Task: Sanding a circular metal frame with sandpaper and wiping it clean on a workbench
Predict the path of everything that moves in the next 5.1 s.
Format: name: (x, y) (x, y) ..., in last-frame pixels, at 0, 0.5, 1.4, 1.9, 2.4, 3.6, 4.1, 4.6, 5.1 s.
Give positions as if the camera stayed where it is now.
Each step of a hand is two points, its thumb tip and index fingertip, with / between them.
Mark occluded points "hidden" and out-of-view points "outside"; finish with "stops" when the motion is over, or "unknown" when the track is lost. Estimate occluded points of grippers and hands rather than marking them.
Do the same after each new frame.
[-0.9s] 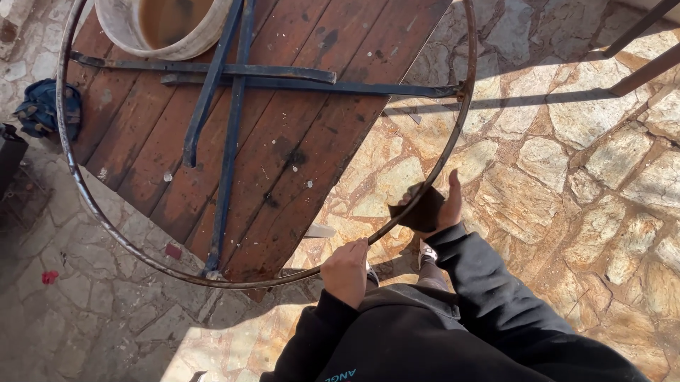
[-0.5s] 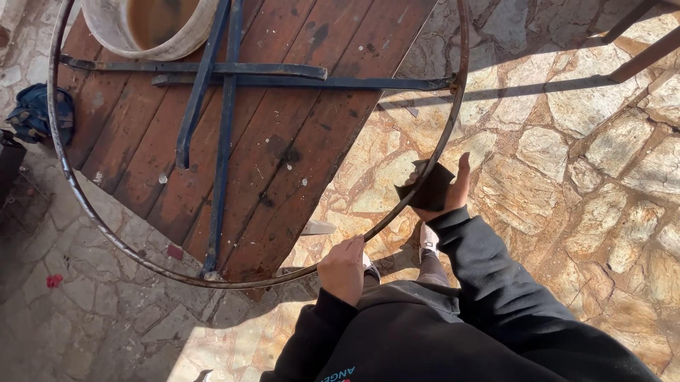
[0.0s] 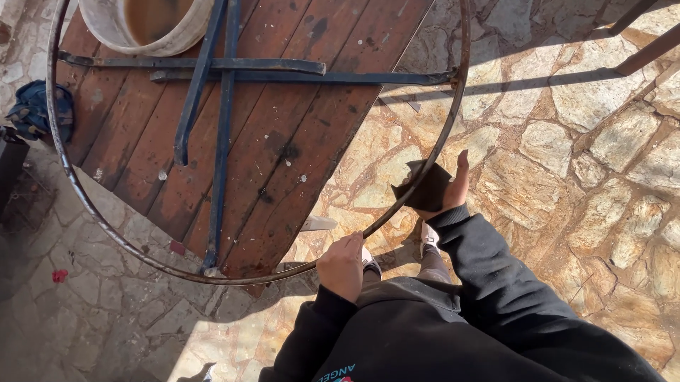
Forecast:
dark sandpaper sheet: (423, 187) (423, 188) (448, 144) (426, 158) (445, 99) (405, 183) (405, 184) (394, 194) (409, 169)
left hand: (364, 242)/(362, 236) (365, 242)/(363, 236) (365, 241)/(363, 234) (365, 240)/(364, 233) (363, 241)/(363, 233) (332, 259)/(333, 255) stops
right hand: (461, 158)/(413, 178) (462, 156)/(421, 180) (496, 111)/(456, 133) (442, 130)/(434, 138) (411, 110)/(464, 82) (376, 192)/(412, 163) (389, 182)/(432, 165) (388, 188)/(429, 176) (387, 172)/(432, 151)

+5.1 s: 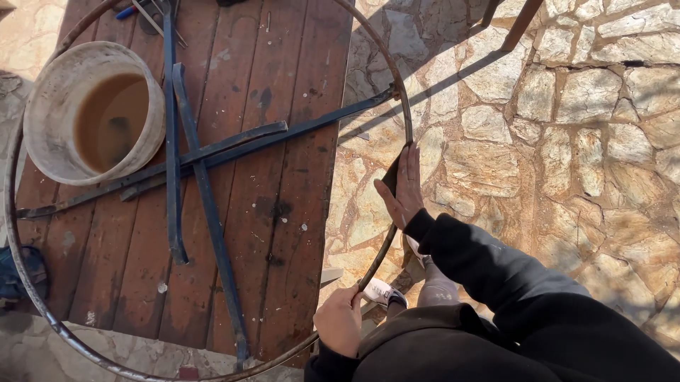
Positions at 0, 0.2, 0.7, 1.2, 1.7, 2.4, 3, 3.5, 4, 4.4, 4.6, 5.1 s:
dark sandpaper sheet: (394, 175) (388, 209) (406, 183) (411, 205) (416, 187) (402, 163) (399, 96) (406, 95) (413, 127) (415, 135) (409, 152) (414, 139)
left hand: (358, 294)/(357, 287) (356, 292)/(354, 285) (356, 297)/(353, 289) (359, 295)/(356, 290) (361, 297)/(357, 294) (360, 296)/(355, 291) (359, 299)/(356, 294) (364, 285)/(363, 286) (361, 284)/(359, 282) (375, 294)/(359, 279) (363, 308)/(343, 296) (363, 324)/(347, 306)
right hand: (377, 186)/(405, 152) (366, 225)/(390, 184) (436, 159)/(394, 166) (438, 157)/(402, 187) (430, 144)/(408, 170) (372, 162)/(405, 122) (371, 116)/(386, 74) (374, 120)/(385, 75) (397, 186)/(418, 155) (395, 212)/(417, 170) (386, 216)/(414, 183) (382, 206)/(395, 161)

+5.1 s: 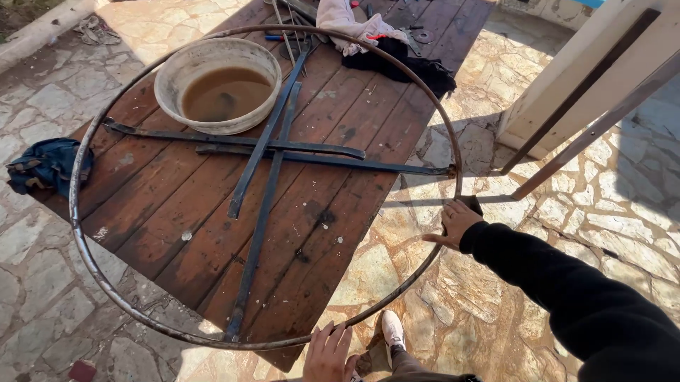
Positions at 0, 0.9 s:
dark sandpaper sheet: (467, 207) (455, 220)
left hand: (358, 356)/(352, 330) (383, 331)/(376, 302)
right hand: (422, 248)/(440, 221) (409, 244)/(436, 209)

